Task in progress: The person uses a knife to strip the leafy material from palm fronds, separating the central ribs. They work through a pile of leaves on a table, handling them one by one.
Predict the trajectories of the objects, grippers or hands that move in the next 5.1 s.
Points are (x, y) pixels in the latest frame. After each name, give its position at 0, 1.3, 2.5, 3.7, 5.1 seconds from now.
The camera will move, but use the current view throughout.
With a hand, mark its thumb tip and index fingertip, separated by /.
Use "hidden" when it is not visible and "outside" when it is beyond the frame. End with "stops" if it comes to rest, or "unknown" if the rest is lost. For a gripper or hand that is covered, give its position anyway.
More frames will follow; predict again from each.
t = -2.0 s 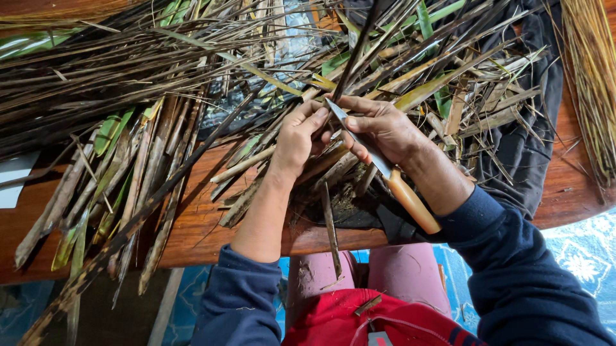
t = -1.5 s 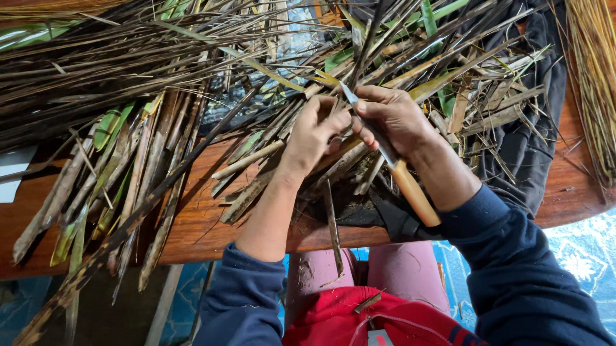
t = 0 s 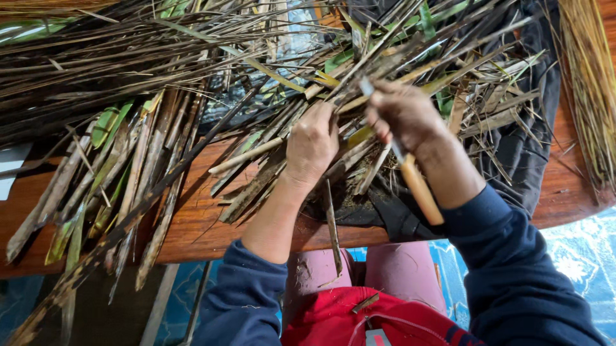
knife with wooden handle: (403, 159) (396, 167) (419, 137) (386, 173) (385, 173)
dark dried palm leaf: (358, 88) (349, 90) (368, 86) (331, 100) (333, 102)
left hand: (335, 121)/(337, 112) (331, 115)/(328, 129) (332, 113)/(327, 127) (321, 103)/(328, 118) (330, 114)/(337, 116)
right hand: (376, 95)/(366, 86) (364, 111)/(354, 87) (408, 72)/(387, 66) (345, 128)/(334, 97) (351, 123)/(334, 113)

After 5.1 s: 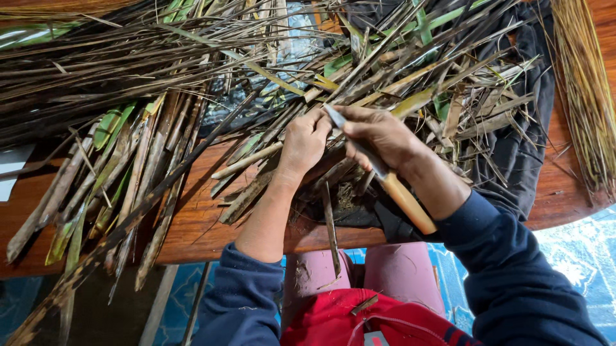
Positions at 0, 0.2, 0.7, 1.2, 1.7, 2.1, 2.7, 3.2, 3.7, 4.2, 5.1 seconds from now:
knife with wooden handle: (383, 175) (406, 148) (387, 178) (406, 148) (408, 146) (409, 144) (406, 142) (409, 142) (408, 138) (403, 145) (399, 155)
dark dried palm leaf: (331, 106) (360, 96) (336, 105) (355, 95) (358, 92) (360, 92) (361, 87) (362, 86) (363, 88) (371, 101) (382, 90)
left hand: (329, 117)/(336, 119) (333, 119)/(333, 136) (334, 124)/(333, 120) (328, 124)/(331, 134) (330, 124)/(332, 130) (331, 123)/(331, 132) (321, 120)/(325, 119) (319, 118)/(324, 117) (324, 121)/(322, 126) (312, 221)/(338, 221) (387, 112)/(366, 84)
right hand: (349, 126)/(333, 116) (386, 98)/(384, 92) (354, 122)/(345, 102) (393, 96)/(385, 76) (390, 90)/(375, 68) (393, 89)/(386, 68) (393, 89)/(391, 70) (393, 87)/(388, 72) (396, 83)/(383, 71) (392, 86)/(380, 77) (386, 90)/(373, 74)

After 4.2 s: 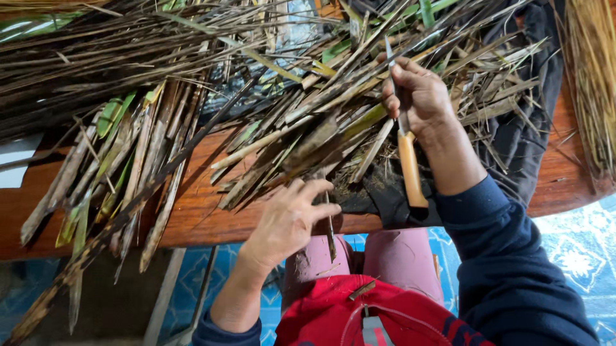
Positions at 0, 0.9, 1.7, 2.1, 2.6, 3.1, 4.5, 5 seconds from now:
knife with wooden handle: (403, 132) (398, 141) (405, 128) (407, 130) (445, 108) (391, 160) (397, 149) (403, 144)
dark dried palm leaf: (371, 86) (381, 74) (354, 91) (353, 99) (344, 104) (336, 82) (354, 89) (358, 84)
left hand: (310, 207)/(336, 207) (385, 97)/(364, 69) (281, 146)/(289, 141) (284, 146)/(291, 142) (190, 150)/(197, 144) (318, 96)/(319, 93) (337, 93)/(339, 93) (334, 91)/(334, 93)
right hand: (392, 70)/(380, 61) (384, 74)/(371, 58) (392, 72)/(385, 71) (399, 73)/(392, 70) (461, 56)/(457, 45) (357, 109)/(348, 73) (372, 95)/(362, 75) (383, 85)/(372, 66)

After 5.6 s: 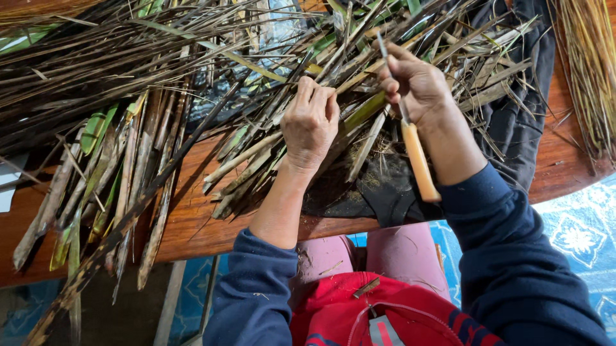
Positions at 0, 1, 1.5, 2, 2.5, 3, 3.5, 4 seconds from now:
knife with wooden handle: (406, 123) (408, 122) (398, 132) (389, 144) (385, 147) (406, 121) (380, 155) (380, 151)
dark dried palm leaf: (358, 73) (361, 68) (350, 74) (341, 80) (339, 73) (355, 69) (325, 80) (331, 80)
left hand: (331, 93)/(330, 96) (327, 90)/(327, 93) (323, 88)/(323, 93) (323, 90)/(321, 92) (329, 87)/(329, 75) (324, 85)/(325, 85) stops
right hand: (387, 64)/(384, 46) (393, 60)/(384, 42) (378, 71)/(366, 56) (363, 86)/(356, 63) (361, 88)/(356, 68) (390, 59)/(381, 43) (343, 104)/(334, 79) (347, 97)/(339, 75)

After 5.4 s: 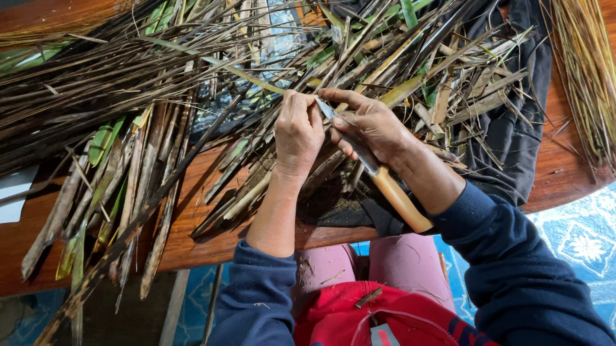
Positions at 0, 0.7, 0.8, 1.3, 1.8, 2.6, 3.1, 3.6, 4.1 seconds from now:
knife with wooden handle: (375, 170) (387, 150) (384, 159) (385, 152) (374, 168) (377, 167) (378, 160) (397, 143) (422, 112)
dark dried palm leaf: (319, 98) (342, 87) (337, 92) (340, 84) (324, 95) (323, 94) (330, 90) (345, 83) (355, 77)
left hand: (313, 101)/(314, 105) (320, 100)/(318, 106) (318, 100)/(318, 105) (319, 104)/(317, 101) (319, 97)/(319, 99) (317, 97)/(316, 102) (321, 103)/(320, 95) (326, 104)/(325, 104) (289, 102)/(294, 106)
right hand: (334, 123)/(323, 94) (368, 92)/(362, 66) (358, 102)/(348, 77) (369, 90)/(365, 70) (338, 118)/(330, 95) (346, 114)/(337, 89) (354, 104)/(349, 80) (380, 82)/(374, 59) (432, 48)/(429, 34)

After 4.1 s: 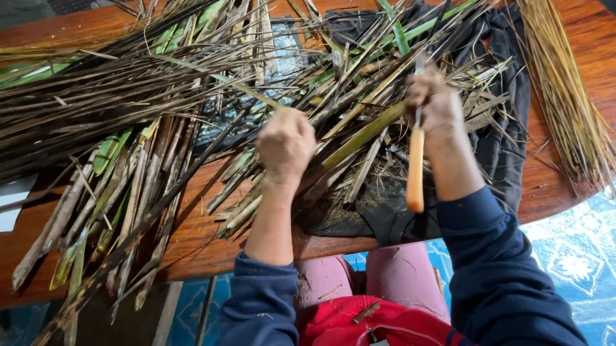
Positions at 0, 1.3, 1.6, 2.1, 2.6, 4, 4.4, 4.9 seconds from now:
knife with wooden handle: (418, 130) (397, 149) (375, 184) (377, 178) (398, 147) (391, 161) (413, 129) (396, 149)
dark dried palm leaf: (356, 96) (347, 96) (323, 115) (329, 112) (349, 98) (342, 103) (356, 93) (346, 98)
left hand: (295, 117)/(299, 121) (315, 112)/(319, 115) (317, 114)/(317, 119) (321, 116)/(322, 120) (318, 116)/(321, 119) (315, 113)/(312, 113) (316, 113)/(315, 113) (315, 114)/(316, 122)
right hand: (426, 73)/(423, 60) (386, 91)/(374, 74) (340, 138)/(328, 112) (348, 127)/(338, 108) (386, 92)/(379, 74) (370, 108)/(363, 83) (417, 70)/(401, 60) (383, 92)/(382, 85)

